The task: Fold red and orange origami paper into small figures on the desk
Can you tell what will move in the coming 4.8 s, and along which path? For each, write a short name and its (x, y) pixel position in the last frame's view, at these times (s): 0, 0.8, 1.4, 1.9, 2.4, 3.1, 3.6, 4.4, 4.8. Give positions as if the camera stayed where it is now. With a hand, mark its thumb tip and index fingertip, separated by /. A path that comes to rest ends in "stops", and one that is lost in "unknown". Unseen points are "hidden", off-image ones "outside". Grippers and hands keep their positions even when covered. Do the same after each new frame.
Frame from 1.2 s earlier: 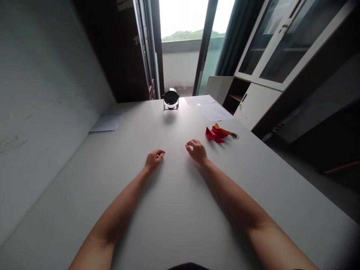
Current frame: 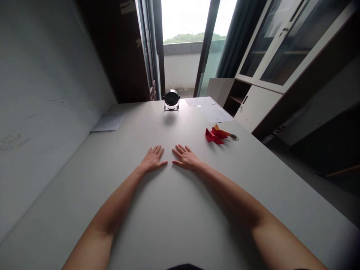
red origami paper: (209, 136) (209, 136) (209, 136) (209, 136) (209, 136) (209, 135) (195, 141) (164, 154) (168, 158)
left hand: (167, 163)/(164, 149) (166, 163)/(166, 150) (167, 165)/(165, 151) (167, 163)/(166, 150) (164, 160)/(165, 152) (158, 155)/(159, 157) (159, 154)/(160, 157) (166, 155)/(167, 152) (172, 161)/(171, 157)

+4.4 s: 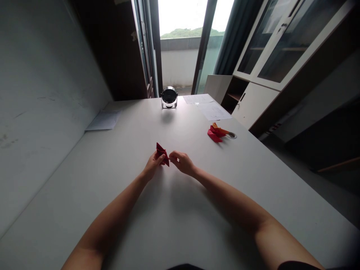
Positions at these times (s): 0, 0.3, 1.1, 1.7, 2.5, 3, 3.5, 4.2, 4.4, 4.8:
red origami paper: (163, 154) (166, 158) (166, 151) (167, 155) (170, 157) (169, 157) (164, 159) (169, 158) stops
left hand: (165, 155)/(165, 152) (171, 161)/(170, 157) (161, 156)/(166, 154) (167, 157)/(168, 156) (166, 160)/(165, 160) (164, 156)/(165, 159) (155, 149)/(160, 150) (161, 152)/(162, 147) (173, 163)/(167, 149) (166, 156)/(166, 151)
right hand: (170, 158)/(170, 160) (169, 159)/(169, 157) (177, 148)/(177, 151) (169, 158)/(170, 150) (173, 152)/(172, 154) (171, 158)/(170, 154) (177, 158)/(173, 156) (177, 154)/(178, 154) stops

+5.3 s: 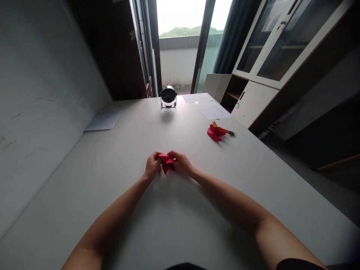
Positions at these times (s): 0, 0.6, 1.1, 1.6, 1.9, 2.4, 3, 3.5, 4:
red origami paper: (166, 161) (167, 158) (166, 159) (167, 162) (164, 159) (163, 149) (162, 149) (164, 149) (163, 145)
left hand: (163, 156)/(164, 156) (160, 156)/(162, 161) (159, 155)/(161, 160) (165, 159)/(168, 160) (161, 155)/(163, 156) (155, 149)/(157, 149) (163, 154)/(164, 153) (168, 158)/(169, 155) (159, 150)/(163, 152)
right hand: (171, 161)/(168, 159) (172, 157)/(175, 161) (170, 158)/(174, 162) (166, 166)/(167, 167) (168, 161)/(173, 164) (172, 152)/(176, 157) (171, 154)/(173, 156) (174, 153)/(175, 157) (181, 146)/(183, 150)

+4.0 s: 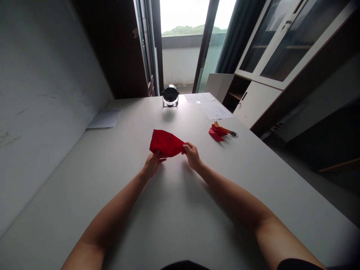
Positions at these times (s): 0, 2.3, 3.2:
red origami paper: (165, 144) (162, 148) (162, 151)
left hand: (160, 149)/(164, 151) (161, 152)/(162, 150) (158, 149)/(153, 139)
right hand: (183, 146)/(184, 149) (169, 158)/(169, 157) (175, 155)/(172, 155)

